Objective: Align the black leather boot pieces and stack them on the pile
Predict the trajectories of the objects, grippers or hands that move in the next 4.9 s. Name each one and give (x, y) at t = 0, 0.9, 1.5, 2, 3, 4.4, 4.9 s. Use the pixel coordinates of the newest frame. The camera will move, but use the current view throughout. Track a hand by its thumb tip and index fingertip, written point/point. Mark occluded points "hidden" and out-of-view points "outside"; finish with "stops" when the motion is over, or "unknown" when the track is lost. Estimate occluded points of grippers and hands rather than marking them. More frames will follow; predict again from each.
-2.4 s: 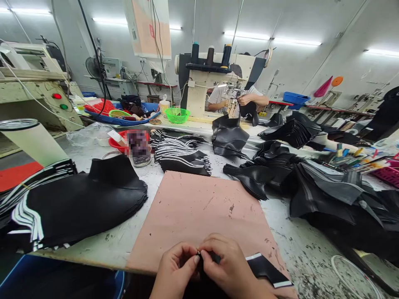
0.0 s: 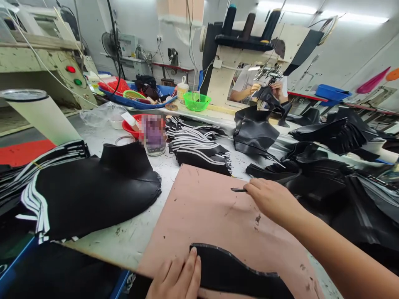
narrow black leather strip with white tab: (234, 274) (225, 275) (230, 274) (238, 276) (251, 276) (237, 272) (213, 269)
curved black leather zipper piece: (274, 174) (242, 258) (251, 257) (242, 229) (251, 235) (250, 237) (256, 224)
large black leather boot panel: (100, 193) (100, 193) (100, 193) (100, 193) (100, 193) (100, 193) (103, 184)
left hand: (202, 286)/(201, 260) (206, 293)/(204, 262) outside/(207, 255) outside/(213, 244) outside/(234, 250) (212, 262)/(212, 240) (102, 211)/(103, 210)
right hand: (255, 193)/(247, 195) (199, 236)/(205, 244) (209, 238)/(210, 230) (278, 243)/(244, 231) (261, 246)/(251, 214) outside/(270, 275) (223, 238)/(213, 236)

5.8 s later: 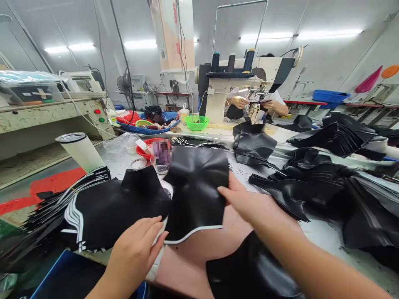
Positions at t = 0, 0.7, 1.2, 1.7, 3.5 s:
curved black leather zipper piece: (252, 262) (252, 262) (252, 262) (252, 262) (249, 235)
large black leather boot panel: (196, 191) (229, 201) (227, 202) (231, 205) (232, 211)
left hand: (167, 234)/(169, 228) (192, 233)/(188, 228) (196, 220)/(196, 222) (206, 236)/(200, 226) (209, 241)/(217, 242)
right hand: (218, 190)/(213, 173) (200, 241)/(198, 236) (203, 236)/(203, 234) (211, 241)/(206, 247) (251, 285)/(236, 270)

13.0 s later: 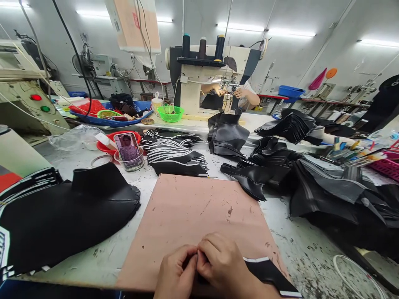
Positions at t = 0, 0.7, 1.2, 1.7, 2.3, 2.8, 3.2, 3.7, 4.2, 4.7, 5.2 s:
narrow black leather strip with white tab: (257, 269) (220, 255) (221, 263) (222, 271) (219, 274) (221, 271) (225, 268) (229, 265) (221, 269) (218, 278) (218, 279)
curved black leather zipper piece: (249, 177) (249, 177) (249, 177) (250, 175) (222, 222) (253, 163) (263, 174) (267, 182) (250, 243) (218, 237) (218, 240)
left hand: (200, 254)/(207, 260) (189, 245)/(182, 257) unknown
right hand: (206, 249)/(199, 258) (259, 240)/(270, 247) (258, 223)/(255, 221) (231, 176)/(231, 174) (190, 213)/(193, 216) (247, 140)/(249, 141) (256, 155)/(260, 160) (289, 182)/(296, 190) (221, 229)/(227, 234) (177, 239)/(185, 245) (178, 238)/(184, 244)

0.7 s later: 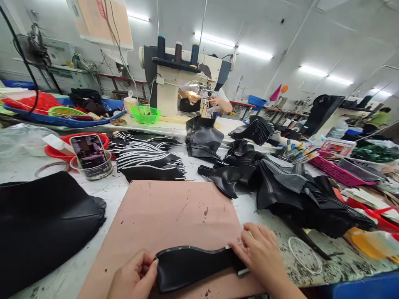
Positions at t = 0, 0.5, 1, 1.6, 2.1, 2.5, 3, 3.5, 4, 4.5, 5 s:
narrow black leather strip with white tab: (196, 264) (197, 272) (198, 281) (195, 285) (197, 282) (201, 277) (205, 273) (197, 279) (195, 289) stops
curved black leather zipper piece: (223, 177) (223, 177) (224, 178) (196, 228) (225, 166) (234, 176) (238, 183) (222, 246) (192, 246) (192, 248) (192, 257)
right hand: (232, 240)/(242, 245) (231, 224)/(227, 223) (207, 180)/(207, 177) (164, 224)/(167, 227) (218, 145)/(220, 146) (227, 159)/(231, 163) (254, 182)/(260, 189) (196, 236)/(202, 241) (148, 256)/(157, 261) (149, 255)/(156, 260) (159, 257)/(166, 250)

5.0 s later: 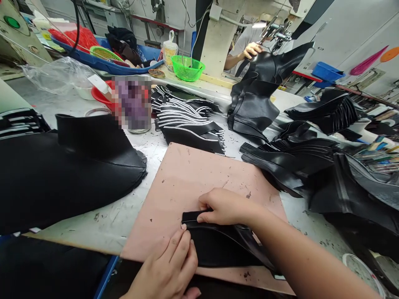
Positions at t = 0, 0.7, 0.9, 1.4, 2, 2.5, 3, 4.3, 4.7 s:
narrow black leather strip with white tab: (218, 252) (219, 252) (222, 249) (225, 244) (228, 239) (234, 238) (226, 238) (211, 248) (216, 253)
curved black leather zipper piece: (237, 233) (239, 223) (238, 218) (234, 213) (236, 210) (238, 207) (234, 209) (250, 228) (270, 241)
left hand: (203, 283)/(195, 245) (216, 287)/(208, 227) (218, 282)/(213, 226) (226, 279)/(227, 227) (247, 287)/(241, 231) (263, 295)/(256, 236) (240, 275)/(246, 236) outside/(17, 215) unknown
right hand: (199, 220)/(205, 216) (289, 216)/(249, 215) (263, 233)/(244, 196) (252, 221)/(242, 194) (270, 230)/(258, 199) (268, 224)/(265, 208) (275, 252)/(258, 232) (224, 240)/(207, 232) (205, 237)/(192, 235)

